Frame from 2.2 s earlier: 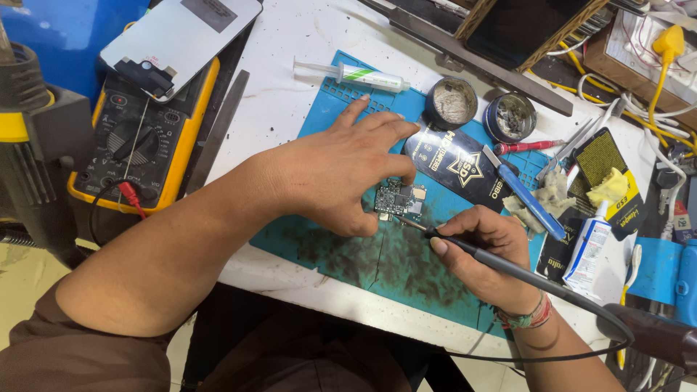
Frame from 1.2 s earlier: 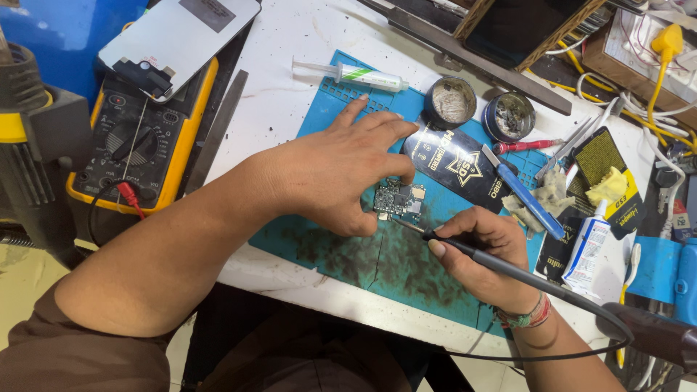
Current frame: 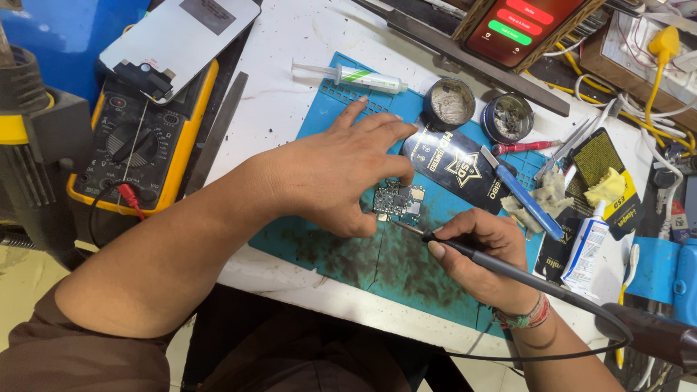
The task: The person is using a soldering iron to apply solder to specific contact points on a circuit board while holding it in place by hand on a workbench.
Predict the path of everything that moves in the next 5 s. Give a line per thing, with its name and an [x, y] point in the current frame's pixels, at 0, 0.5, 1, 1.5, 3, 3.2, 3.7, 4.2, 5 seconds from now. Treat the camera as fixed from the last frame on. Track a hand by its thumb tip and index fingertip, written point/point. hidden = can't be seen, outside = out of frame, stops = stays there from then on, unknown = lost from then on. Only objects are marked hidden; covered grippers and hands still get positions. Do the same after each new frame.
black soldering iron: [548, 287] [548, 288] [549, 281] [535, 262] [550, 287] stops
right hand: [436, 247]/[444, 243] [437, 248]/[444, 242] [432, 244]/[440, 240] [406, 232]/[411, 227] [439, 246]/[448, 241] stops

